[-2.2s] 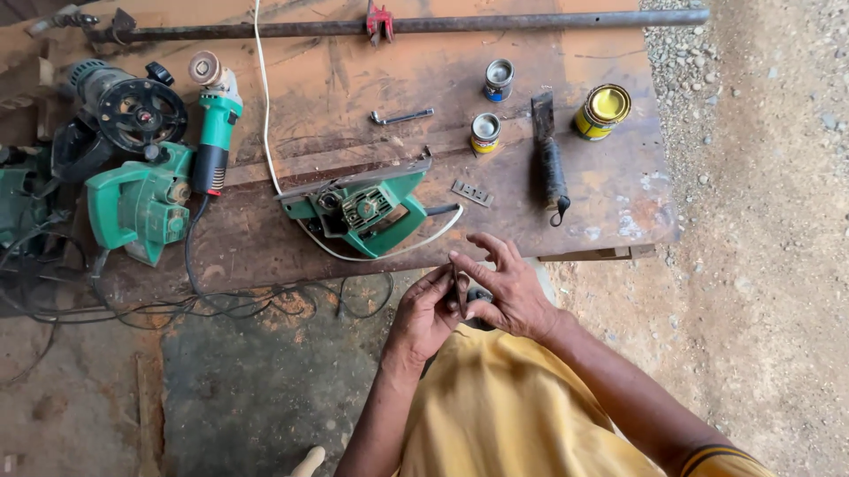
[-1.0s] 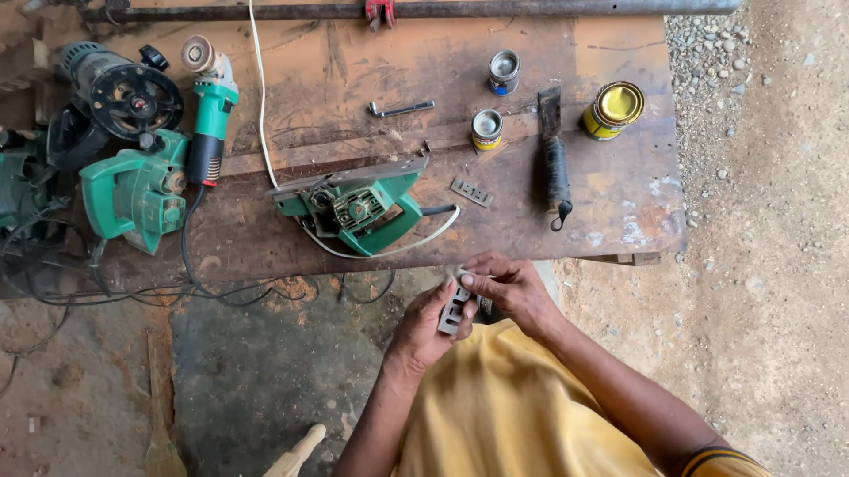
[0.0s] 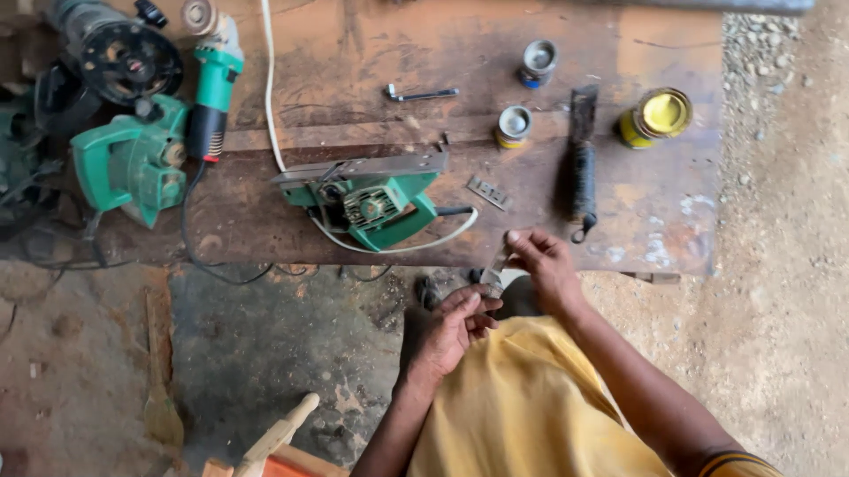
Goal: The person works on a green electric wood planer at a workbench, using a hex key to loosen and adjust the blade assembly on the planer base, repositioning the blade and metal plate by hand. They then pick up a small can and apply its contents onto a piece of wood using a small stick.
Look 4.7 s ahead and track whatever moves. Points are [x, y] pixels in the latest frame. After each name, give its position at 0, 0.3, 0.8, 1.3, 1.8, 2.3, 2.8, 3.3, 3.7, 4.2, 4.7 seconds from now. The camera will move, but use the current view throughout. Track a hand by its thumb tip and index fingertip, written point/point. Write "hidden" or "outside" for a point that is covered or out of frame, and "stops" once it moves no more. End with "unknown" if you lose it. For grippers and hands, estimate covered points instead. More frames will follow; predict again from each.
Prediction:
slotted metal planer blade: [497, 265] [527, 224] [525, 220] stops
slotted metal planer blade: [488, 193] [488, 193] [493, 224] [498, 258] [492, 265] [488, 270] [483, 263] [480, 285] [481, 288] [479, 281] [470, 284]
left hand: [468, 295]/[478, 295] [444, 291]/[453, 287] [427, 288]/[435, 286] [486, 279]/[484, 279] [482, 292]/[480, 273] [476, 295]/[472, 278] [470, 287]/[466, 276] [455, 276]/[465, 279] [458, 277]/[465, 280] [457, 280]/[464, 278] [430, 282]/[442, 278]
right hand: [514, 239]/[506, 243] [527, 203]/[528, 189] [500, 208]/[504, 199] [507, 260]/[502, 257] [503, 258]/[495, 245] [501, 252]/[509, 218] [480, 268]/[522, 215] [514, 256]/[516, 238] [485, 276]/[493, 251] [492, 270]/[494, 262] [480, 285]/[472, 275]

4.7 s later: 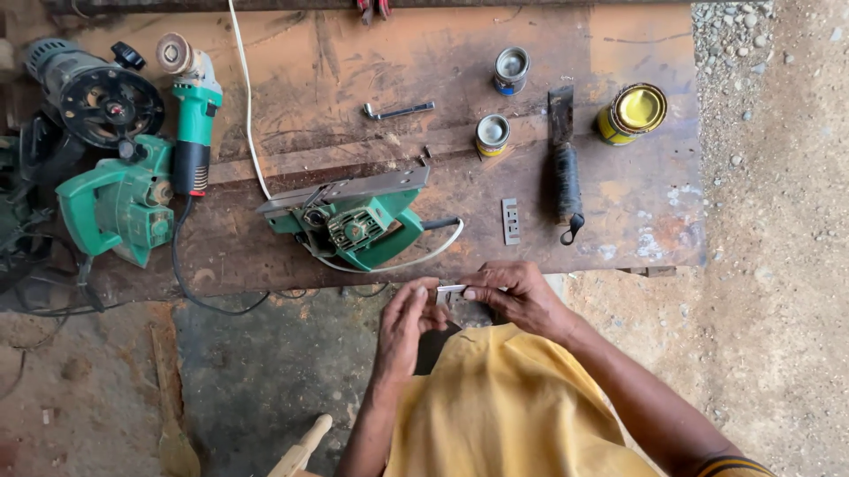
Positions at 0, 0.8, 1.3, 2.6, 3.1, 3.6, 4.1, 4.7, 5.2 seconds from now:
slotted metal planer blade: [458, 293] [493, 282] [491, 285] [469, 292] [459, 272] [459, 287] [427, 295] [436, 295] [372, 288]
left hand: [421, 293]/[433, 288] [463, 293]/[475, 299] [463, 296]/[474, 300] [446, 315]/[460, 318] [440, 294]/[456, 299] [434, 306]/[452, 311] [407, 315]/[422, 317] [421, 309]/[429, 311] [369, 309]/[379, 305]
right hand: [469, 293]/[461, 283] [485, 278]/[481, 272] [478, 280]/[474, 275] [491, 253]/[482, 249] [476, 277]/[474, 261] [462, 281]/[456, 267] [445, 285]/[443, 270] [441, 287]/[435, 274] [440, 297]/[441, 285]

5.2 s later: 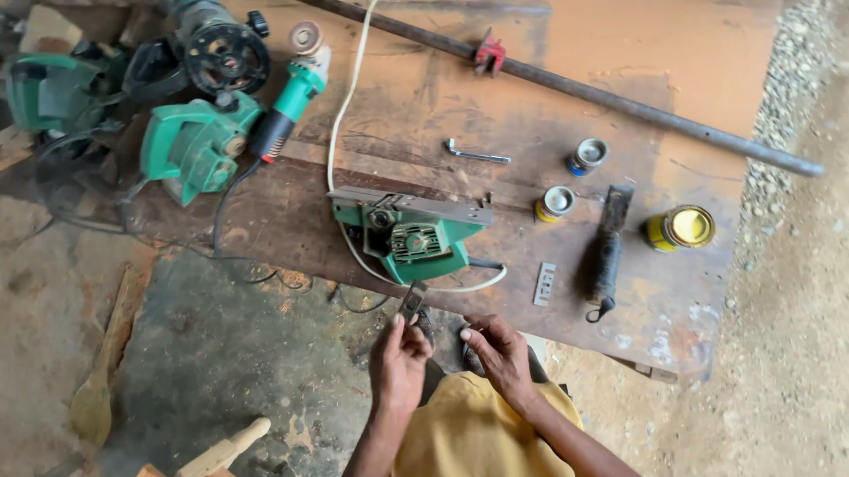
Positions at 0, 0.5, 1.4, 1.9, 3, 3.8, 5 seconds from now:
slotted metal planer blade: [413, 302] [480, 324] [466, 329] [461, 325] hidden [512, 284] hidden
left hand: [399, 321]/[410, 320] [471, 348]/[468, 330] [475, 343]/[456, 319] [462, 349]/[453, 320] [478, 360]/[496, 342] [320, 415]/[326, 422] unknown
right hand: [467, 332]/[469, 321] [481, 322]/[480, 304] [488, 321]/[474, 324] [474, 327]/[477, 309] [529, 389]/[537, 383] [576, 283]/[588, 270] [304, 377]/[308, 361]

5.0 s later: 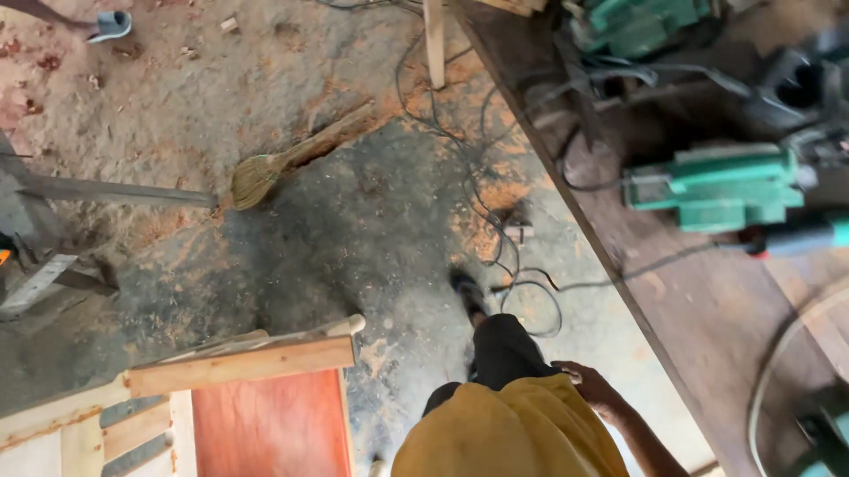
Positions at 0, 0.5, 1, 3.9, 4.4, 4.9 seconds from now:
right hand: [556, 383]/[552, 361] [492, 268]/[490, 259] [431, 135]/[434, 136] [276, 21]/[280, 32] [290, 54]/[292, 64] [326, 88]/[330, 94]

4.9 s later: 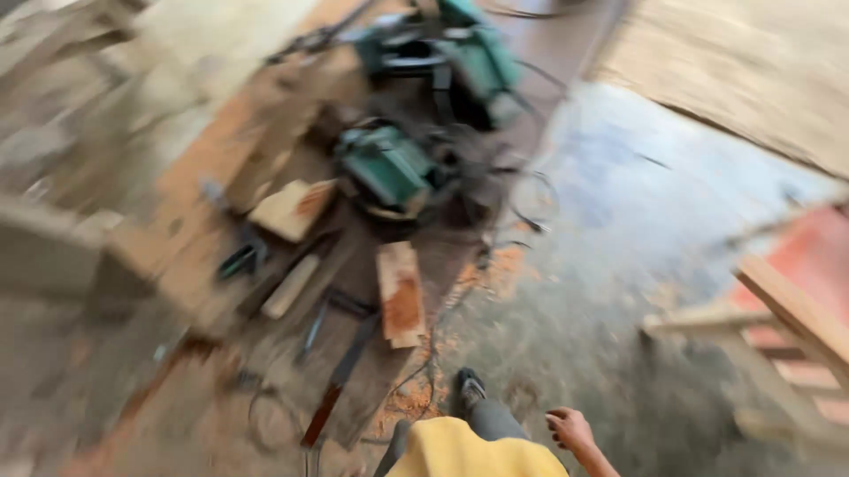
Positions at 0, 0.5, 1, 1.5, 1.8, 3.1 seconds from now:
red-stained wood piece: [401, 294] [401, 294] [414, 298] [419, 316] [415, 306] [413, 317]
wooden-handled chisel: [281, 274] [281, 274] [281, 274] [281, 274] [281, 274] [326, 323]
left hand: [375, 467]/[374, 465] [414, 473]/[400, 458] [456, 343]/[413, 318] [456, 366]/[417, 346] [457, 350]/[415, 341] [457, 344]/[416, 356]
right hand: [546, 412]/[543, 409] [509, 369]/[505, 368] [515, 344]/[511, 339] [473, 330]/[466, 323] [452, 303]/[442, 298] [336, 319]/[333, 321]

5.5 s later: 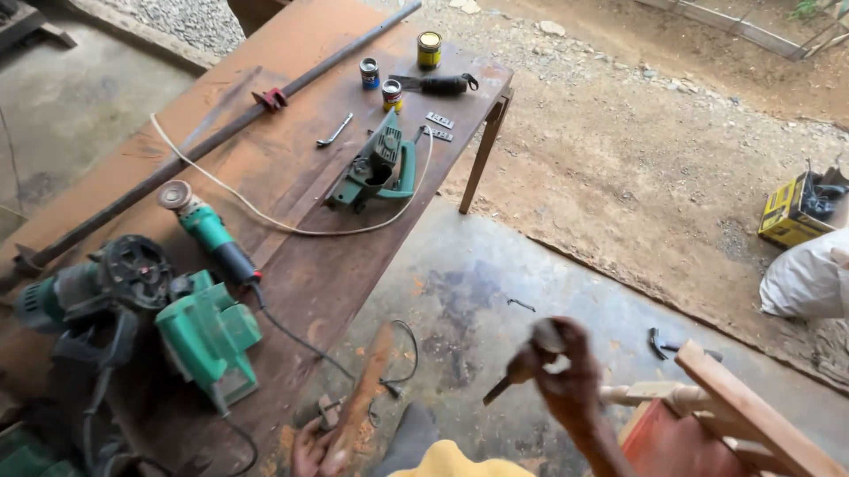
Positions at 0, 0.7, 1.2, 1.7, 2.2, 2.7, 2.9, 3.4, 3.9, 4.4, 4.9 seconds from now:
red-stained wood piece: [361, 395] [499, 181] [474, 116] [470, 142] stops
wooden-handled chisel: [528, 360] [645, 212] [567, 99] [516, 83] [495, 67] [534, 71] [509, 62] [501, 45] [488, 58] [487, 53] [480, 67]
wide chisel with black wrapped handle: [432, 85] [432, 85] [432, 85] [428, 87] [390, 15] [382, 18] stops
small blue can: [370, 73] [370, 73] [370, 73] [370, 73] [370, 73] [370, 73] [364, 71] [435, 98] stops
left hand: [350, 444]/[329, 413] [502, 174]/[476, 169] [502, 116]/[472, 102] [441, 104]/[413, 113] [392, 58]/[380, 43] [369, 70]/[347, 51] [369, 88]/[352, 75] [443, 117]/[423, 106] [444, 115]/[429, 102] stops
right hand: [533, 352]/[558, 322] [630, 248]/[615, 232] [561, 132]/[563, 136] [510, 103]/[508, 109] [489, 88]/[489, 94] [526, 77]/[518, 75] [510, 73]/[501, 74] [485, 71]/[467, 72] [471, 82]/[454, 87] [473, 77]/[455, 83] [470, 90]/[451, 92]

